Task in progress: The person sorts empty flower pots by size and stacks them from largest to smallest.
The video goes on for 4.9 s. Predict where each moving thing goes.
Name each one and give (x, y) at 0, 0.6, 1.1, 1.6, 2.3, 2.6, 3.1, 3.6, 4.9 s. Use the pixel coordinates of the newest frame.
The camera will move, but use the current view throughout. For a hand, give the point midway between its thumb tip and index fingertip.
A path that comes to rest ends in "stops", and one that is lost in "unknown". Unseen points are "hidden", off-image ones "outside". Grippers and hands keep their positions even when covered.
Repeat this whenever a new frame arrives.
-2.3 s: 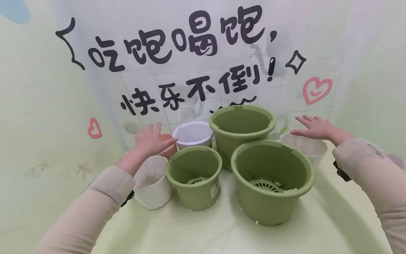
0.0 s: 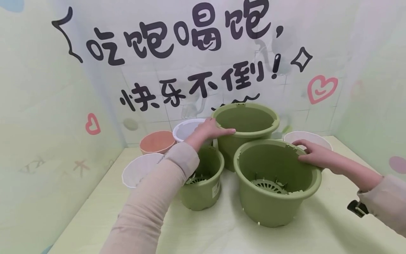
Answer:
medium green flower pot: (276, 182) (276, 182) (278, 184) (288, 154) (264, 84) (256, 85) (245, 105) (243, 119) (244, 125)
right hand: (288, 152) (288, 152) (289, 148) (300, 110) (288, 56) (279, 64) (265, 92) (262, 109) (264, 119)

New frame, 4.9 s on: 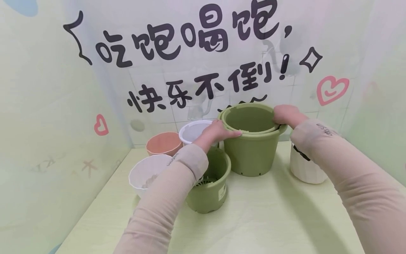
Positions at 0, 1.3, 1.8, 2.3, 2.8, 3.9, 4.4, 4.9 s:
small green flower pot: (207, 181) (207, 181) (207, 181) (207, 181) (227, 186) (270, 158) (265, 104) (257, 98)
right hand: (272, 121) (249, 133) (220, 155) (218, 158) (242, 163) (287, 128) (287, 79) (273, 81)

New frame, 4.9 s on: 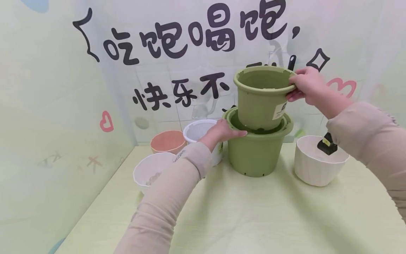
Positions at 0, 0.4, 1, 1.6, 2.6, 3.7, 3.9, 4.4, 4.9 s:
small green flower pot: (264, 98) (258, 111) (256, 121) stops
left hand: (230, 127) (230, 127) (230, 127) (230, 126) (231, 126) (214, 119) (195, 122) (183, 139) (186, 137)
right hand: (280, 82) (276, 96) (273, 110) (273, 118) (272, 119) (282, 115) stops

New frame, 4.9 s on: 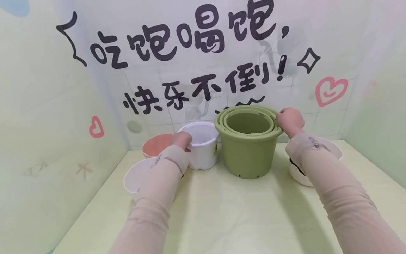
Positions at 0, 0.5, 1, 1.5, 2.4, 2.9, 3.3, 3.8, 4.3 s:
white rimmed pot with yellow label: (199, 145) (199, 148) (199, 156) (199, 162) (205, 169) (212, 163) (224, 134) (241, 106) (254, 96)
left hand: (180, 140) (178, 145) (173, 149) (173, 153) (179, 145) (182, 134) (190, 108) (203, 86) (222, 85)

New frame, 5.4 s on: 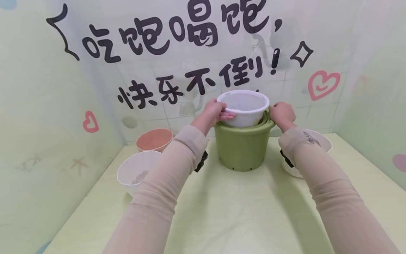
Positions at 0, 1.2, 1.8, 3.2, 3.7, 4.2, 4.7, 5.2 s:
cream ribbed flower pot: (303, 155) (303, 155) (303, 155) (304, 148) (303, 121) (303, 90) (269, 77) (247, 97)
left hand: (218, 104) (208, 111) (207, 114) stops
right hand: (266, 109) (267, 109) (267, 110) (315, 134) unknown

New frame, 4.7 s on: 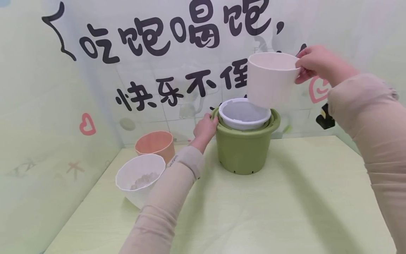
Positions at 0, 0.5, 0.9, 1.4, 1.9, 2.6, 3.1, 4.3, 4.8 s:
cream ribbed flower pot: (272, 80) (249, 99) (245, 110) stops
right hand: (289, 64) (265, 91) (260, 103) (259, 109) (258, 110) (268, 111) stops

